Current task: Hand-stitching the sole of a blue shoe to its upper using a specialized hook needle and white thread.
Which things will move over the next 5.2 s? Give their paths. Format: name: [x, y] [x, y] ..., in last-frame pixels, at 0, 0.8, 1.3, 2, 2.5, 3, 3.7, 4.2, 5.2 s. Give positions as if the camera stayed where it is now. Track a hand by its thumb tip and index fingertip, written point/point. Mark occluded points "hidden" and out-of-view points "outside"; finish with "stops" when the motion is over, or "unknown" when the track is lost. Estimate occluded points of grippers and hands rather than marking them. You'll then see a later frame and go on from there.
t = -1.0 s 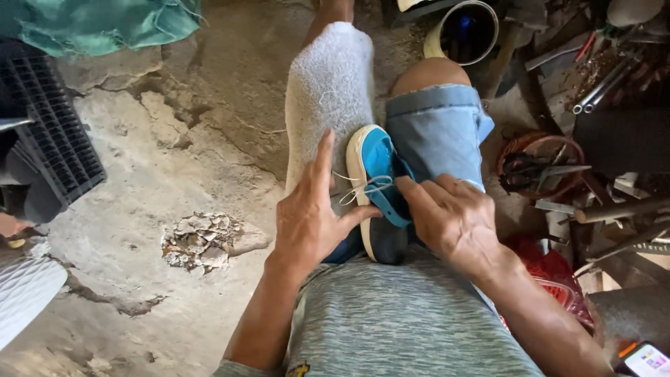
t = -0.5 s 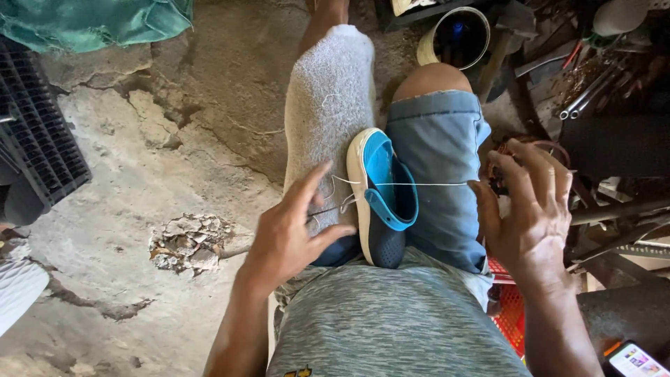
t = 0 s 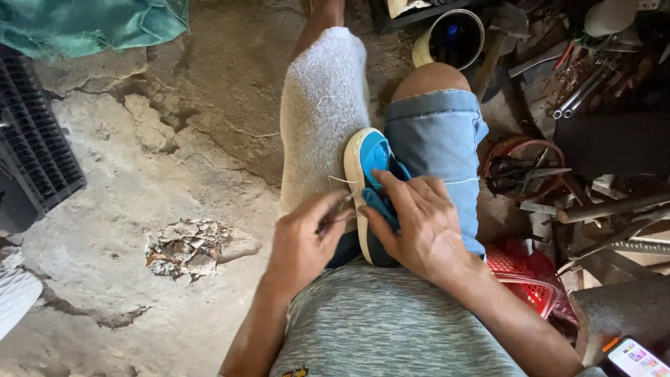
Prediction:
blue clog shoe with white sole: [375, 196] [390, 203] [387, 208] [380, 202] [380, 202] [380, 202] [380, 195] [379, 189] [379, 184]
hook needle: [333, 218] [359, 219] [355, 211] [181, 247] [277, 213] [305, 222] [329, 212] [335, 216] [341, 222]
white thread: [348, 183] [369, 186] [366, 194] [339, 192] [342, 187] [344, 186] [353, 186] [365, 187] [370, 181]
left hand: [348, 219]/[347, 201] [356, 198]/[367, 198] [363, 199]/[366, 192] [194, 235]/[186, 223] [294, 195]/[292, 183] [327, 207]/[321, 188] [341, 197]/[340, 187] [358, 203]/[348, 180] [354, 200]/[362, 182]
right hand: [366, 209]/[374, 174] [403, 198]/[401, 166] [396, 206]/[396, 174] [490, 301]/[462, 292] unknown

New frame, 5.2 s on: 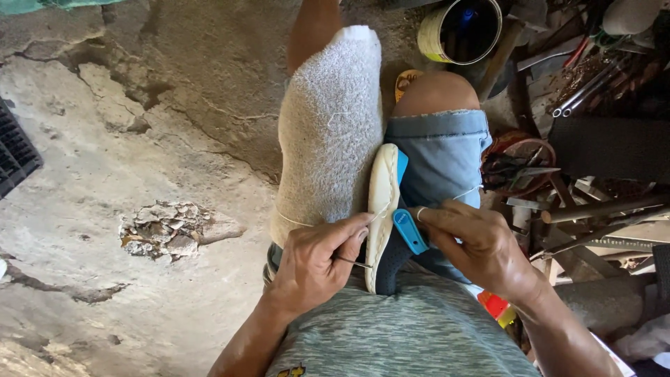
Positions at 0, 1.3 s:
right hand: [428, 228]/[416, 211] [440, 245]/[428, 233]

